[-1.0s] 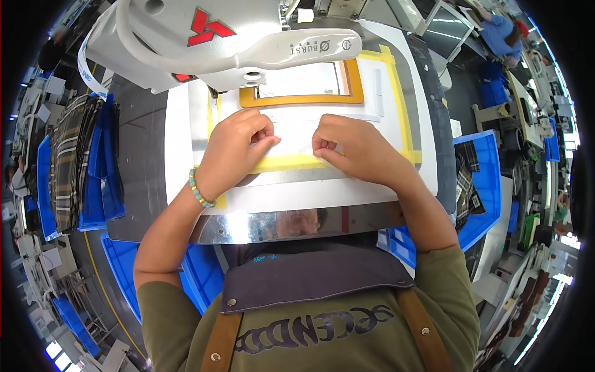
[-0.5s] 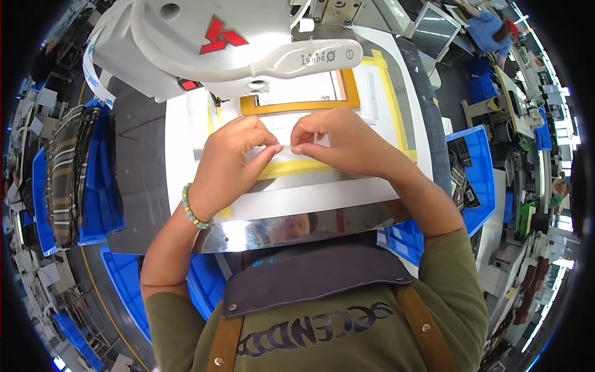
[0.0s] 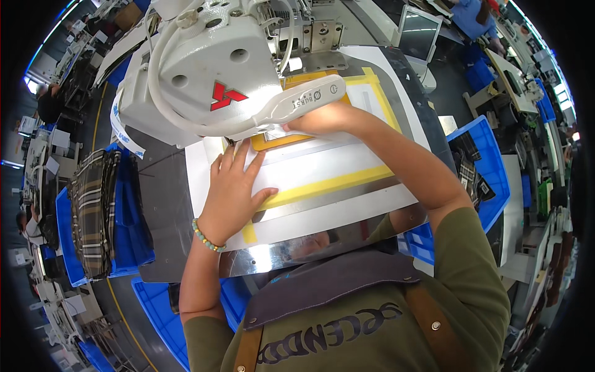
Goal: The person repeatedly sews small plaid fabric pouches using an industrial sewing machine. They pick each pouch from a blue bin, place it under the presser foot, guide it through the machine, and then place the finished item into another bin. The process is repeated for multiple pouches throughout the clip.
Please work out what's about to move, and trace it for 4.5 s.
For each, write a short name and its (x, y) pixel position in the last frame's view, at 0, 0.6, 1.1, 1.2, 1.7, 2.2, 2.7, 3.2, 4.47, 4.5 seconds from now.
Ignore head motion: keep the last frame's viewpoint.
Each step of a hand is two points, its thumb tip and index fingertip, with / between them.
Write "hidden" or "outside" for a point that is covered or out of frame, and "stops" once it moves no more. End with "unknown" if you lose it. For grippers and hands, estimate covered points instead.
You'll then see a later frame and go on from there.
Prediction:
white translucent strip: (299, 129) (313, 137) (320, 134) (318, 135) (295, 123) (295, 122) (299, 120) (305, 117) stops
plaid fabric piece: (91, 210) (91, 210) (91, 210) (91, 210) (91, 210) (91, 210) (91, 210) (83, 228) (178, 208) (179, 207)
left hand: (269, 190)/(260, 152) (278, 191)/(259, 151) (278, 190)/(258, 150) (279, 189)/(258, 150) (279, 182)/(260, 145) (279, 182)/(260, 146) (285, 183)/(262, 150) (108, 192)/(105, 184) (211, 228)/(208, 221) (209, 230)/(206, 223)
right hand: (289, 124)/(289, 123) (282, 132)/(279, 130) (284, 129)/(278, 131) (284, 130)/(277, 133) (318, 113)/(312, 110) (331, 120)/(331, 123) (282, 127)/(284, 134) (360, 94)/(351, 98) (256, 197)/(242, 191) (254, 196)/(243, 190)

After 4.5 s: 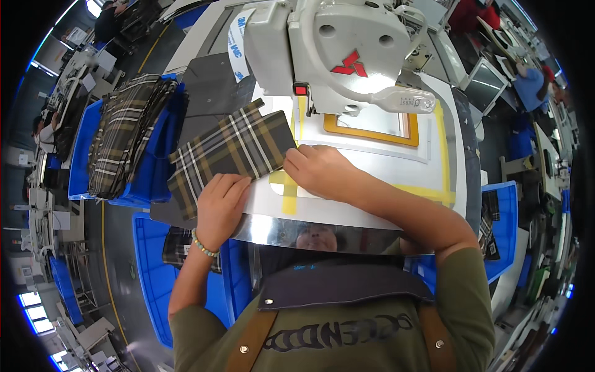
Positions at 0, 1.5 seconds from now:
plaid fabric piece: (231, 153) (392, 128)
left hand: (243, 189)/(243, 182) (286, 152)/(300, 141)
right hand: (301, 173)/(292, 164) (423, 171)/(421, 158)

